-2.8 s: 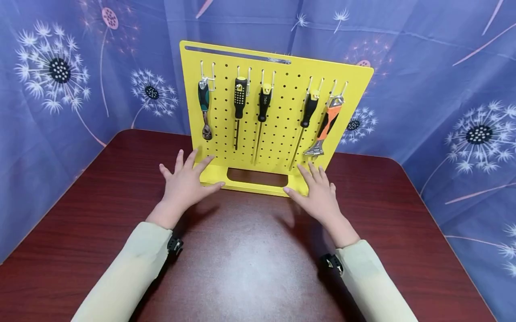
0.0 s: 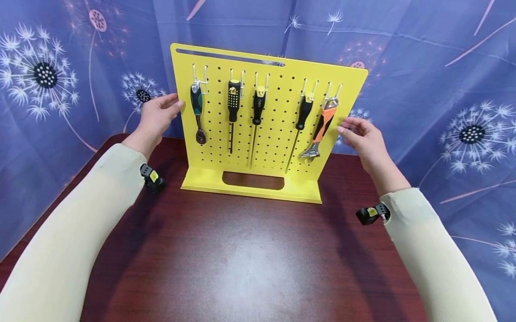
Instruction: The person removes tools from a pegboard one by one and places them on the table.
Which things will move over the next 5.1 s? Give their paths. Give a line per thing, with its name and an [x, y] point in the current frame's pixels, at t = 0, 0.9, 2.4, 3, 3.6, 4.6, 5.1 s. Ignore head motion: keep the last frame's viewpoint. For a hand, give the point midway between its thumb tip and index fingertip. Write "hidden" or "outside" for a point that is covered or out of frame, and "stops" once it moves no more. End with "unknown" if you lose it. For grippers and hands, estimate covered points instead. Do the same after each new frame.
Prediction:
orange-handled adjustable wrench: [321, 129] [321, 129] [321, 132] [324, 140] [328, 143] [330, 146] [335, 145]
right hand: [342, 123] [335, 121] [327, 122] [330, 127] [332, 132] [335, 130] [340, 129]

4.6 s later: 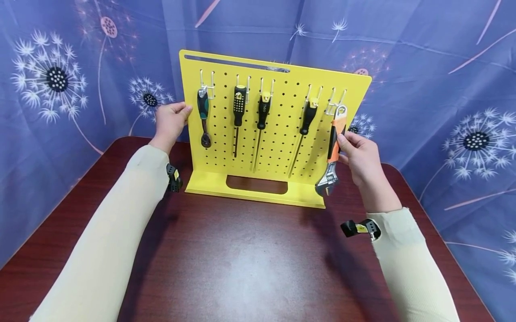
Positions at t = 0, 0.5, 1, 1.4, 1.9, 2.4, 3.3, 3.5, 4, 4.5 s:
orange-handled adjustable wrench: [334, 150] [339, 149] [346, 159] [350, 169] [347, 183] [344, 191] [339, 197] stops
right hand: [339, 134] [344, 134] [351, 143] [356, 152] [353, 165] [349, 173] [340, 182] stops

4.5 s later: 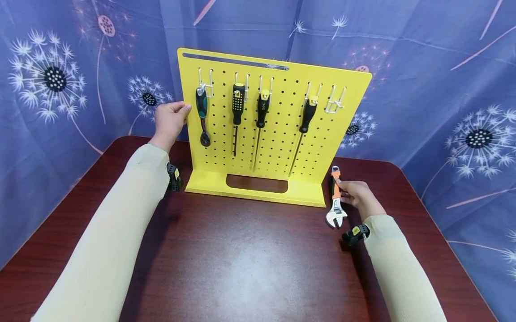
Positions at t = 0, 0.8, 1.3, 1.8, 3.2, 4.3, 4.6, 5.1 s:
right hand: [339, 182] [337, 184] [341, 185] [340, 186] [340, 188] [351, 184] [353, 179] [356, 161]

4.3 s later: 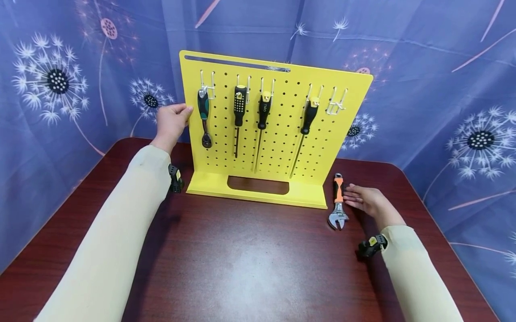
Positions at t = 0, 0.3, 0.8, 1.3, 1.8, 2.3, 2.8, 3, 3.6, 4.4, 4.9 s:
right hand: [353, 185] [354, 181] [358, 163] [333, 143] [318, 126] [314, 121] [312, 121] [309, 121] [309, 121] [308, 126] [310, 127]

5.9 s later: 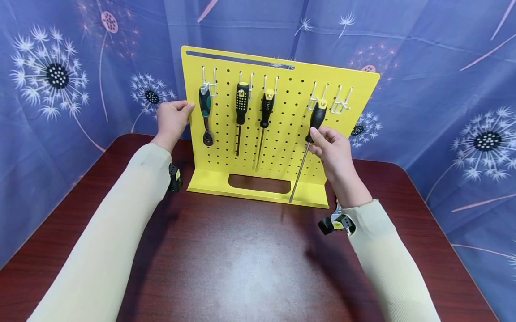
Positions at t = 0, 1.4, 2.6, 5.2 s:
long black and yellow flathead screwdriver: [309, 143] [311, 146] [336, 172] hidden
right hand: [315, 130] [317, 132] [344, 156] unknown

